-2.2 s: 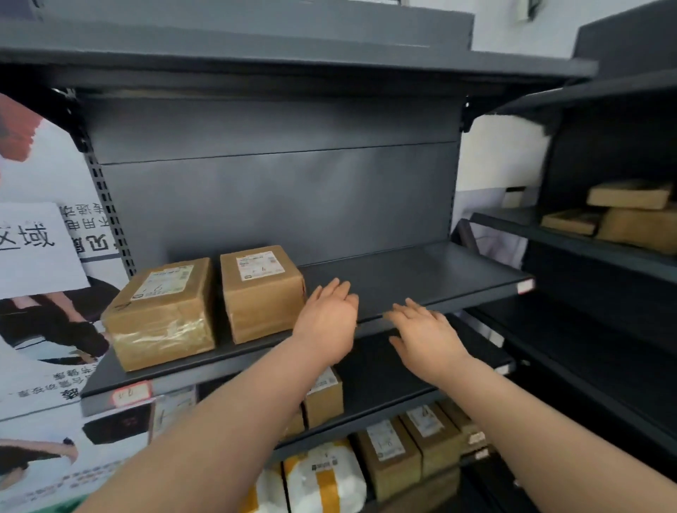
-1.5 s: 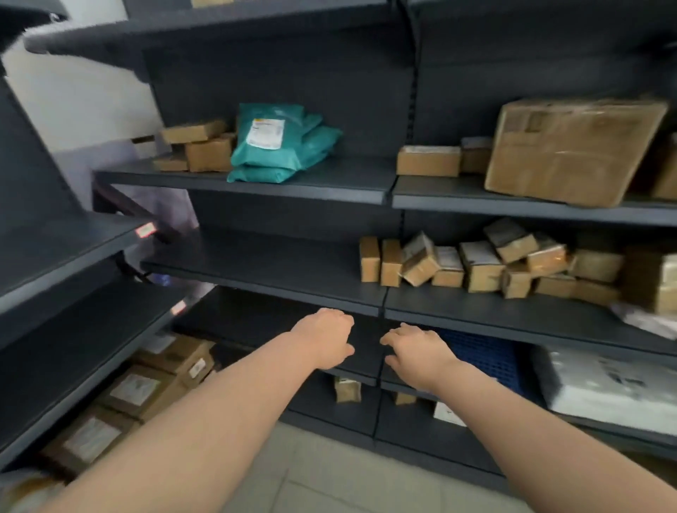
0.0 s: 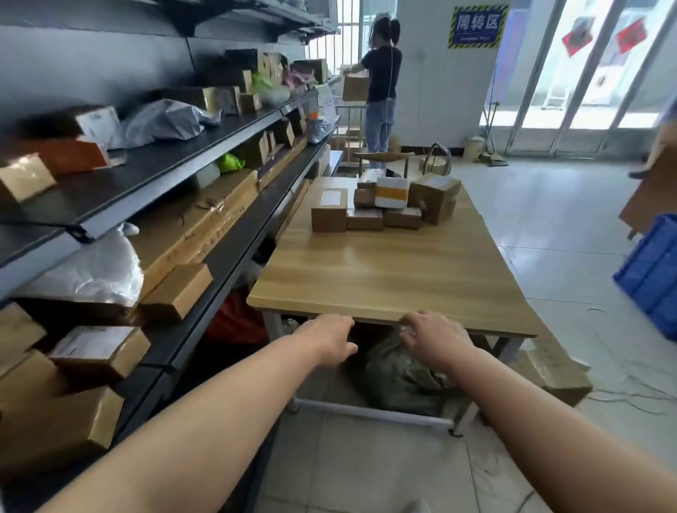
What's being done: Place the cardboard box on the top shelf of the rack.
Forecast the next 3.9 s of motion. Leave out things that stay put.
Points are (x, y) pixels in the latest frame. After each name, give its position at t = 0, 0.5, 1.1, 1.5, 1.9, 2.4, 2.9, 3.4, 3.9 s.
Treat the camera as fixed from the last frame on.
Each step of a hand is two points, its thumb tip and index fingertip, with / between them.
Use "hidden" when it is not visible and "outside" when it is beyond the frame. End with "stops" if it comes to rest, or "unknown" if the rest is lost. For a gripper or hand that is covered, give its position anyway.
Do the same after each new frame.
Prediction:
brown cardboard box with white label: (329, 209) (329, 209) (329, 209) (329, 209) (331, 207) (332, 218) (345, 246) (356, 262) (354, 266)
left hand: (357, 343)/(353, 319) (383, 250)/(374, 238) (350, 217)/(342, 210) (320, 200)/(317, 194) (321, 205)/(319, 196) (320, 218)/(318, 208) (335, 250)/(330, 238) (353, 270)/(339, 254) (350, 270)/(334, 251)
right hand: (399, 329)/(400, 316) (417, 246)/(416, 240) (386, 219)/(385, 216) (347, 209)/(347, 204) (340, 211)/(341, 202) (351, 220)/(343, 212) (373, 247)/(359, 239) (392, 262)/(372, 254) (370, 258)/(368, 242)

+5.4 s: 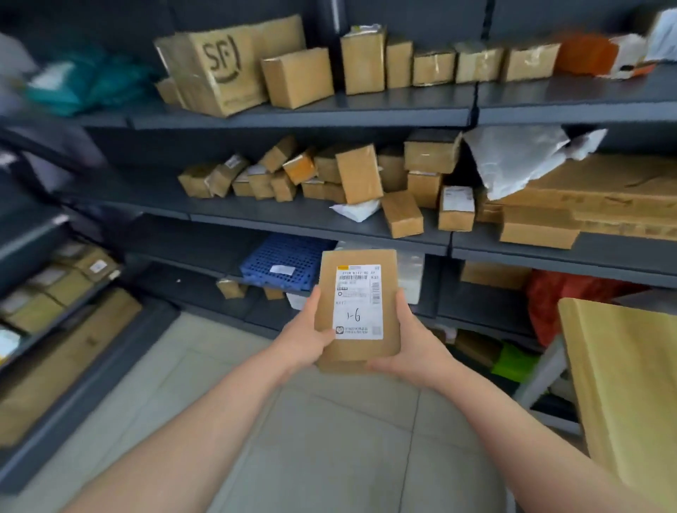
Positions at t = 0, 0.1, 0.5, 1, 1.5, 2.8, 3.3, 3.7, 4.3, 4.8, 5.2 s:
brown cardboard box with white label: (358, 310) (310, 311) (74, 338) outside outside outside outside outside outside hidden hidden
left hand: (331, 330)/(316, 282) (287, 333)/(274, 284) (94, 364)/(68, 317) outside outside outside outside outside outside (96, 216)/(108, 207) (209, 249)/(224, 243)
right hand: (359, 367)/(382, 278) (308, 369)/(335, 273) (61, 394)/(92, 293) unknown

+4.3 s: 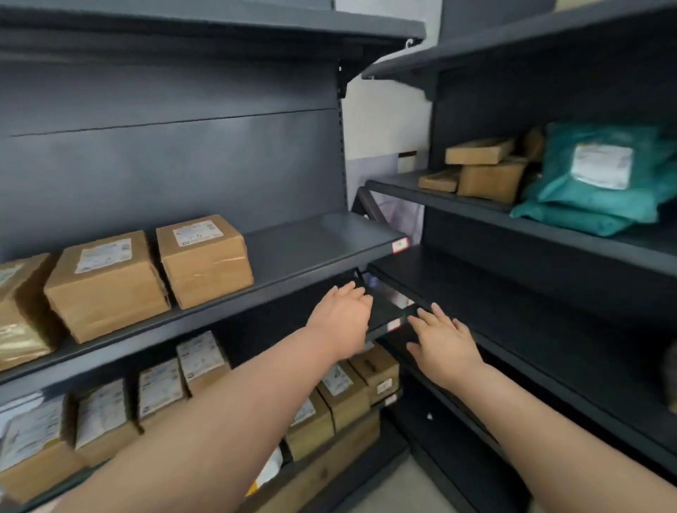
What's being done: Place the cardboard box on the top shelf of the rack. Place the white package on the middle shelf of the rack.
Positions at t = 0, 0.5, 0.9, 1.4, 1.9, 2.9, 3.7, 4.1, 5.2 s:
left hand: (364, 323)/(369, 291) outside unknown
right hand: (406, 338)/(407, 310) outside unknown

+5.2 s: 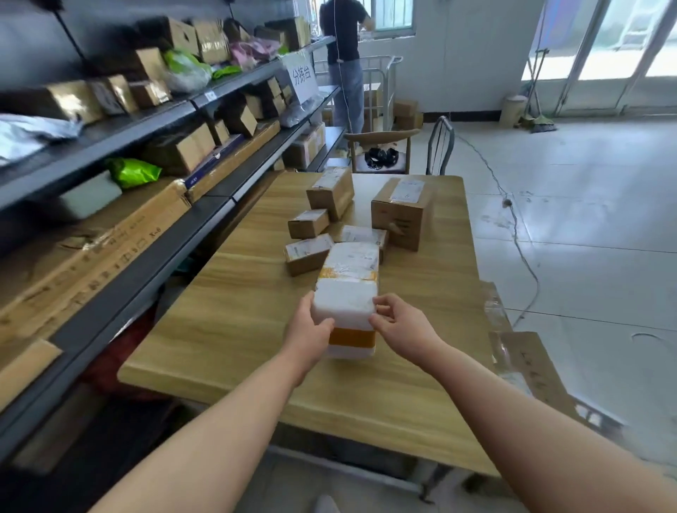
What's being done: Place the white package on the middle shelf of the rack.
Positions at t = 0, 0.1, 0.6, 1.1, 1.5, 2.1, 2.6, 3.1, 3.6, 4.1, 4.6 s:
white foam package with orange tape: (348, 296) (347, 314) (344, 332) (349, 333) (348, 332) (304, 359) (209, 486) outside hidden hidden hidden
left hand: (329, 321)/(317, 289) (327, 346)/(321, 317) (317, 352)/(308, 345) (325, 338)/(318, 302) (324, 339)/(317, 304) (287, 378)/(264, 346) outside/(141, 498) outside unknown
right hand: (370, 314)/(372, 301) (374, 341)/(373, 328) (367, 350)/(371, 339) (353, 339)/(365, 307) (352, 340)/(364, 308) (318, 362)/(313, 327) (229, 482)/(207, 433) outside unknown

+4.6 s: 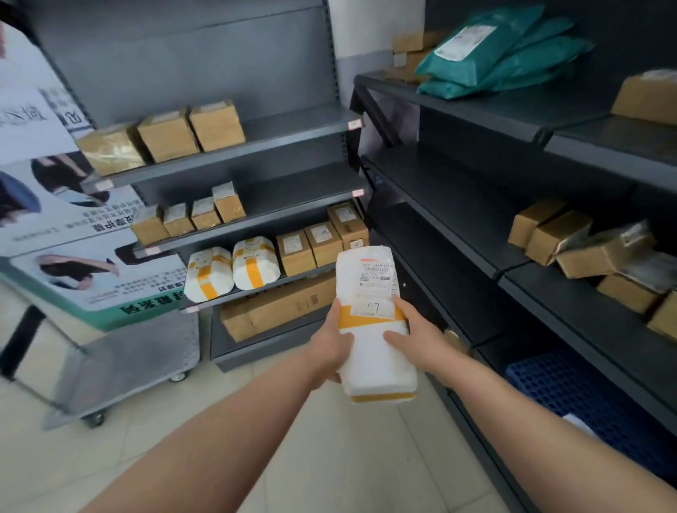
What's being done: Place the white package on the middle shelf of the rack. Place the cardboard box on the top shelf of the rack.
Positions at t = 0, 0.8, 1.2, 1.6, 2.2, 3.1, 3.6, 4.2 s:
white foam package with orange tape: (372, 323) (323, 217) (323, 188) (334, 168) (340, 165) (334, 165) (334, 165) hidden
left hand: (349, 328)/(348, 293) (305, 220)/(307, 202) (310, 188)/(313, 174) (333, 173)/(324, 169) (332, 175)/(327, 155) (331, 200)/(332, 199) (347, 244)/(360, 239) (441, 466)/(481, 467)
right hand: (386, 331)/(394, 293) (330, 218)/(339, 200) (331, 187)/(336, 175) (337, 177)/(341, 167) (350, 168)/(346, 161) (353, 197)/(356, 190) (366, 254)/(381, 250) outside

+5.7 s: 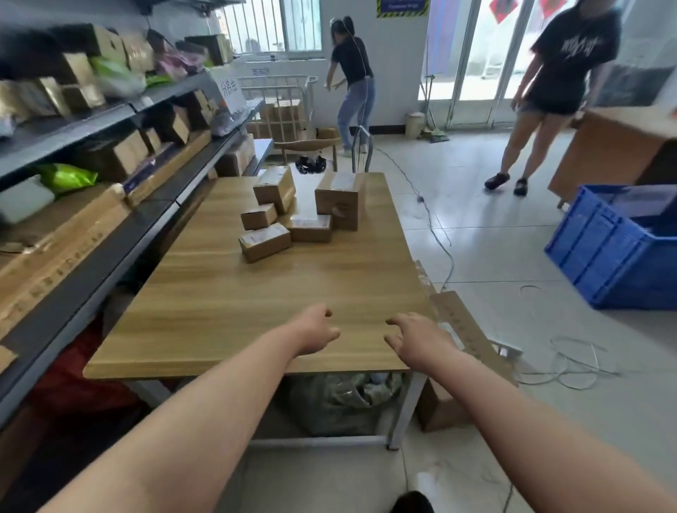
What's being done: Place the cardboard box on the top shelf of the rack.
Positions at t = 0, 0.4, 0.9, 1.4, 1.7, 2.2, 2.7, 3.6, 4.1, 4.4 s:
large taped cardboard box with white label: (341, 199) (341, 199) (341, 199) (343, 196) (346, 197) (370, 217) (365, 264) (365, 298) (367, 295) (361, 299)
left hand: (338, 331)/(328, 312) (349, 244)/(340, 233) (339, 192)/(330, 184) (333, 187)/(329, 179) (337, 190)/(333, 180) (361, 208)/(357, 195) (358, 260)/(346, 244) (352, 299)/(332, 273) (352, 298)/(331, 271) (348, 302)/(320, 281)
right hand: (385, 331)/(386, 317) (383, 235)/(381, 230) (367, 189)/(367, 185) (349, 188)/(353, 180) (354, 189)/(357, 181) (381, 211)/(383, 200) (383, 258)/(379, 241) (384, 288)/(381, 265) (385, 287)/(381, 263) (378, 288)/(369, 267)

